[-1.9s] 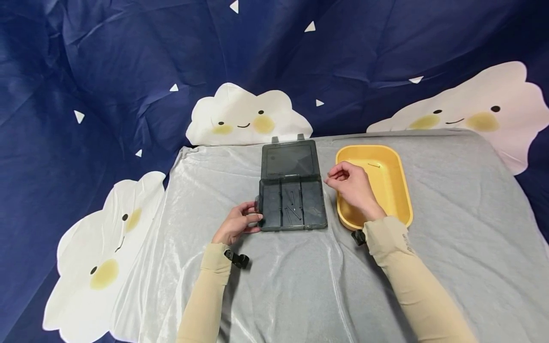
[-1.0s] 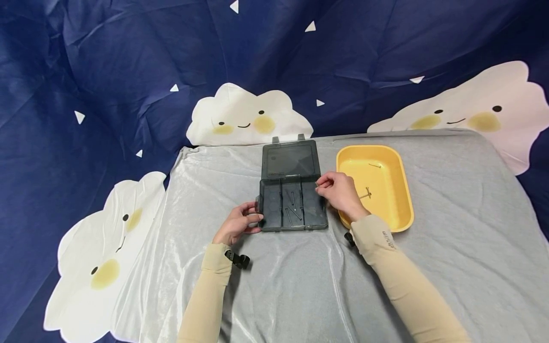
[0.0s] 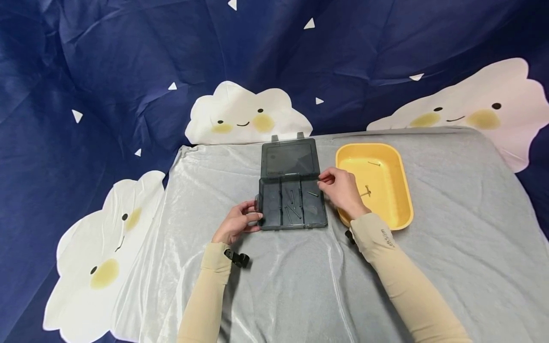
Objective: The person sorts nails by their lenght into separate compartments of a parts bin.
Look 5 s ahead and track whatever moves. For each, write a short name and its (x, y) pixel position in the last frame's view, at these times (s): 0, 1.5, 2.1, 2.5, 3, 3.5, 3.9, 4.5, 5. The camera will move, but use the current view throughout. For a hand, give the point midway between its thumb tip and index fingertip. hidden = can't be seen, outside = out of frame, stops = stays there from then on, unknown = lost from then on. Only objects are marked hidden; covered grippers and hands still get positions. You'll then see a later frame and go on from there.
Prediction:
right hand: (325, 180) (361, 175) (354, 188) (353, 191) (355, 194) (354, 196) (356, 197) (365, 204) (365, 209)

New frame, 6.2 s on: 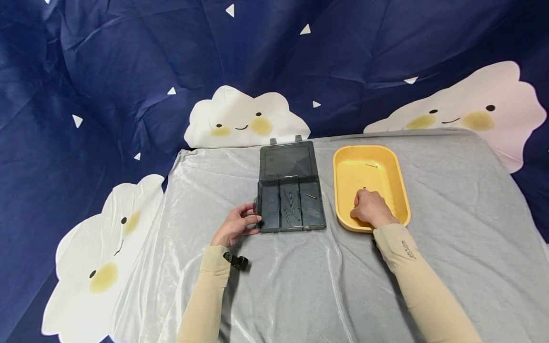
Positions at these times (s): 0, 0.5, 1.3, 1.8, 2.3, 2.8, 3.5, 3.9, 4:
short brass nail: hidden hidden hidden (355, 206) (355, 198) (353, 187) (349, 181) (342, 180) (341, 180)
right hand: (362, 210) (362, 211) (364, 210) (365, 206) (362, 200) (359, 189) (354, 180) (347, 180) (346, 180)

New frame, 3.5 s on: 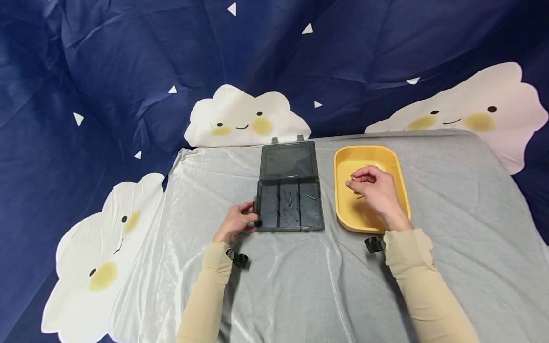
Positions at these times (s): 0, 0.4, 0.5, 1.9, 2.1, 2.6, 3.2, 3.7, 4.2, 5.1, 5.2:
short brass nail: (350, 181) (343, 181) (342, 181) (320, 192) (317, 194) (315, 198) (307, 214) stops
right hand: (355, 180) (348, 180) (347, 181) (326, 190) (324, 193) (323, 196) (323, 195) (334, 189) (364, 182) (372, 196) (371, 196)

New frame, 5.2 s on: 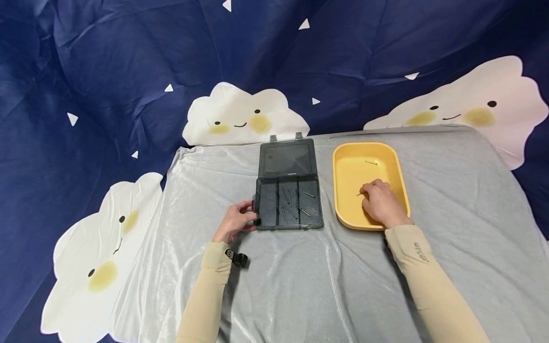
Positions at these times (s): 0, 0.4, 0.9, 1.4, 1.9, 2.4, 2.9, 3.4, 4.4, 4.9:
short brass nail: hidden hidden hidden (363, 201) (363, 199) (363, 198) (363, 196) (362, 194) (356, 184) (348, 180)
right hand: (370, 194) (370, 199) (371, 205) (373, 202) (371, 198) (372, 198) (371, 197) (368, 196) (361, 187) (353, 184)

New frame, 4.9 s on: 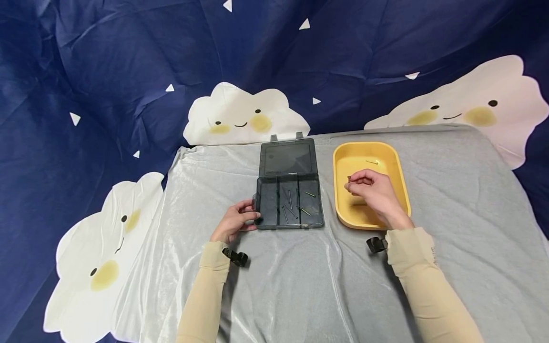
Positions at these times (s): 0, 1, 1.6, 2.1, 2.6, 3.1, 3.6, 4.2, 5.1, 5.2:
short brass nail: (348, 180) (316, 192) (312, 203) stops
right hand: (353, 184) (325, 193) (323, 191) (336, 181) (360, 176) (364, 195) (367, 205) (368, 208) stops

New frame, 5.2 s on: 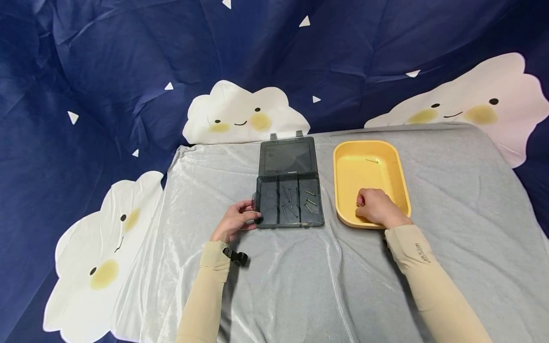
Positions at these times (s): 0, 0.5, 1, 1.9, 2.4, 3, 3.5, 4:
short brass nail: (358, 205) (358, 205) (358, 198) (351, 187) (337, 191) (321, 198) (313, 206) (311, 211)
right hand: (367, 208) (368, 206) (366, 200) (357, 190) (345, 192) (329, 200) (322, 209) (320, 213)

